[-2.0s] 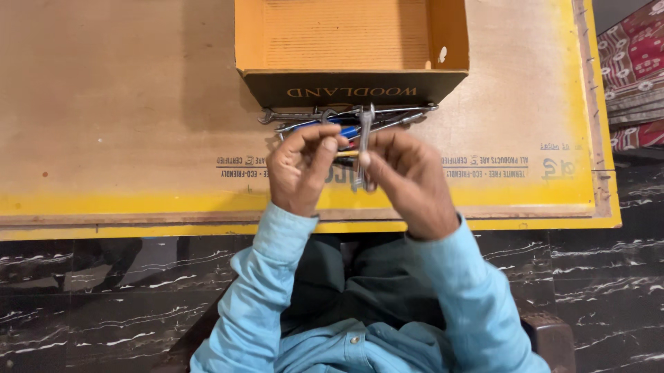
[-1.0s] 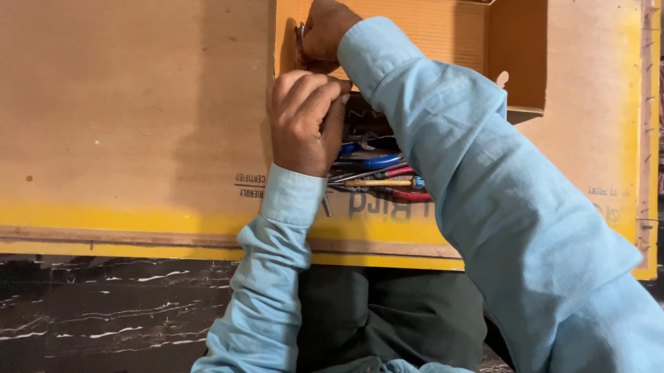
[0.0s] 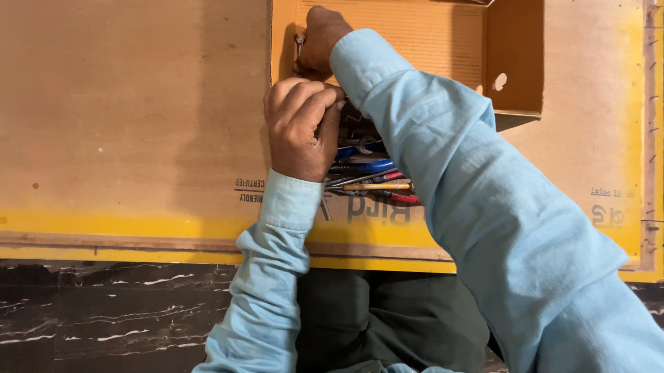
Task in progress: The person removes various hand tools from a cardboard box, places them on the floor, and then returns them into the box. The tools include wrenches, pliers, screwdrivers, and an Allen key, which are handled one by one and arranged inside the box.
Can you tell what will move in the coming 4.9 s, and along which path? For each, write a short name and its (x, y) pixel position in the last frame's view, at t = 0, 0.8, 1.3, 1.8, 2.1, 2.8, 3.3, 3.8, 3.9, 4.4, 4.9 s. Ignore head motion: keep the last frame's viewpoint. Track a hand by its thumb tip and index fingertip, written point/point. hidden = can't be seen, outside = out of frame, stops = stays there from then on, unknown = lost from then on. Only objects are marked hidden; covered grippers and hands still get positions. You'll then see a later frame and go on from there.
larger open-ended wrench: (335, 143) (335, 143) (335, 143) (335, 143) (335, 143) (341, 151) (380, 181) (370, 201) (373, 198) (381, 201) (389, 205)
left hand: (341, 100)/(338, 97) (338, 94)/(336, 86) (366, 165)/(368, 150) (393, 188)/(393, 177) (387, 189)/(385, 181) (386, 189)/(384, 183) (359, 183)/(358, 155) (364, 179)/(375, 176) (365, 180)/(378, 177) (364, 184)/(385, 175) (379, 190)/(386, 187)
right hand: (297, 67)/(315, 42) (346, 73)/(355, 54) (444, 130)/(447, 120) (377, 157)/(375, 147) (376, 154)/(371, 141) (381, 153)/(380, 147) (418, 207)/(406, 202) (397, 246)/(400, 219) (400, 238)/(398, 221) (417, 240)/(390, 219) (433, 236)/(395, 237)

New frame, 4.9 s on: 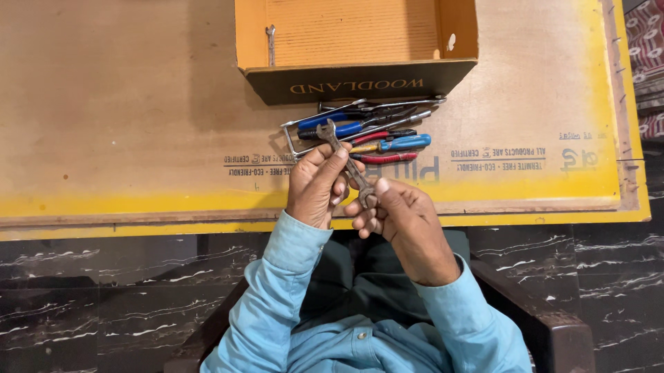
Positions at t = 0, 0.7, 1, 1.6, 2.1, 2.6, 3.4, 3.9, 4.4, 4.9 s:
larger open-ended wrench: (348, 163) (358, 162) (360, 169) (369, 171) (367, 178) (374, 176) (366, 177) (362, 137) outside (295, 33)
left hand: (341, 152)/(349, 150) (354, 165)/(364, 156) (362, 173)/(362, 169) (365, 180)/(363, 171) (410, 251)/(410, 241) (402, 248)/(401, 239) (377, 178)/(375, 165) (327, 131)/(328, 120) (285, 71)/(276, 58) (286, 69)/(276, 59)
right hand: (384, 182)/(353, 190) (368, 198)/(352, 200) (366, 197)/(348, 208) (370, 203)/(351, 205) (366, 206)/(351, 213) (371, 208)/(356, 215) (366, 212)/(354, 200) (359, 155)/(355, 149) outside (295, 41)/(302, 43)

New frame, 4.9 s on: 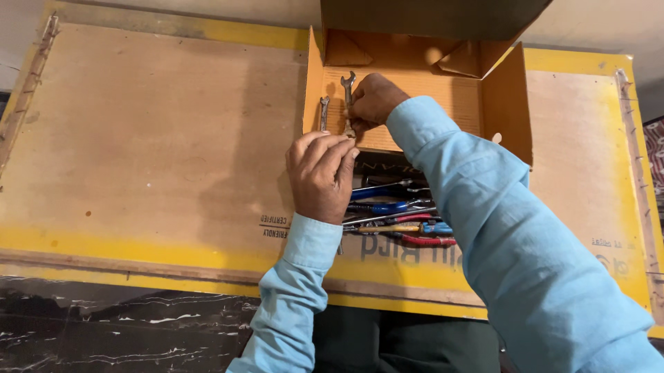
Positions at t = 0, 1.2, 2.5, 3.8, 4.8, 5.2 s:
blue-handled screwdriver with yellow shaft: (411, 228) (411, 228) (418, 227) (446, 233) (407, 259) (407, 261)
left hand: (356, 150)/(350, 141) (356, 151)/(351, 141) (372, 227)/(368, 206) (375, 232)/(372, 204) (369, 231)/(379, 228) (366, 228)/(391, 229)
right hand: (347, 113)/(352, 115) (354, 120)/(363, 109) (461, 238)/(462, 225) (507, 251)/(502, 233) (478, 315)/(484, 286) (456, 318)/(485, 301)

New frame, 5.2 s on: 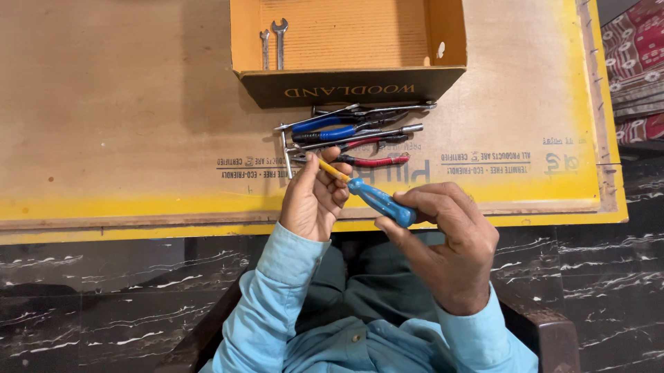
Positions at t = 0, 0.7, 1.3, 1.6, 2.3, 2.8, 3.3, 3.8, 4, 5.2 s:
blue-handled screwdriver with yellow shaft: (348, 180) (352, 186) (356, 185) (351, 185) (348, 186) (354, 188) (399, 93) (398, 11) (400, 14) hidden
left hand: (307, 155)/(334, 154) (319, 157)/(341, 157) (322, 153)/(341, 151) (330, 153)/(345, 146) (340, 158)/(349, 158) (346, 158)/(359, 152) (365, 118)/(365, 101) (366, 84)/(371, 70) stops
right hand: (381, 218)/(404, 195) (363, 238)/(398, 217) (390, 227)/(403, 211) (366, 242)/(374, 211) (354, 241)/(351, 211) (358, 230)/(348, 205) (403, 122)/(395, 113) (395, 28)/(397, 38) (391, 34)/(400, 38) (419, 45)/(428, 30)

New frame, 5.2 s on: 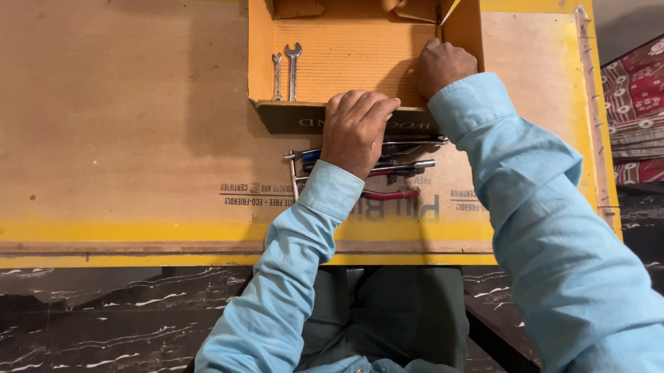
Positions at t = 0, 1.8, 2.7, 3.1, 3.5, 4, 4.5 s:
red-handled pliers: (367, 181) (367, 181) (363, 199) (388, 218) (379, 230) (365, 231) (364, 223)
left hand: (385, 112)/(394, 101) outside (310, 182)/(313, 176) (309, 182)/(312, 176) (310, 181)/(315, 167) (330, 185)/(364, 172) (337, 182)/(369, 177)
right hand: (431, 69)/(440, 56) (381, 200)/(392, 170) (381, 210)/(377, 182) (408, 237)/(401, 224) (400, 241)/(383, 250) (405, 238)/(349, 242) (407, 233)/(350, 230)

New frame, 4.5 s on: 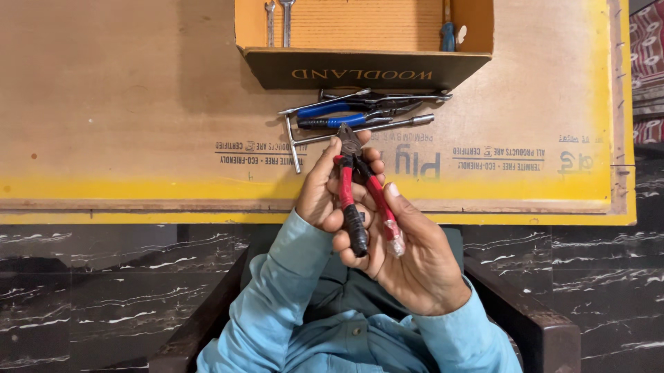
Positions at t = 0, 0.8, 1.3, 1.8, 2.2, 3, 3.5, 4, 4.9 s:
red-handled pliers: (358, 181) (353, 182) (364, 184) (387, 188) (401, 181) (364, 168) (377, 169) (385, 164) (368, 166)
left hand: (330, 139)/(365, 134) (343, 141)/(348, 134) (349, 151)/(367, 138) (366, 175)/(386, 173) (392, 190)/(394, 154) (317, 138)/(343, 138) (321, 141)/(345, 144) (309, 139)/(347, 112) (315, 121)/(343, 109)
right hand: (398, 187)/(339, 184) (357, 217)/(336, 220) (383, 205)/(341, 213) (373, 205)/(372, 175) (403, 184)/(418, 160) (396, 198)/(415, 170) (420, 177)/(420, 161) (454, 169)/(440, 156) (373, 207)/(393, 143)

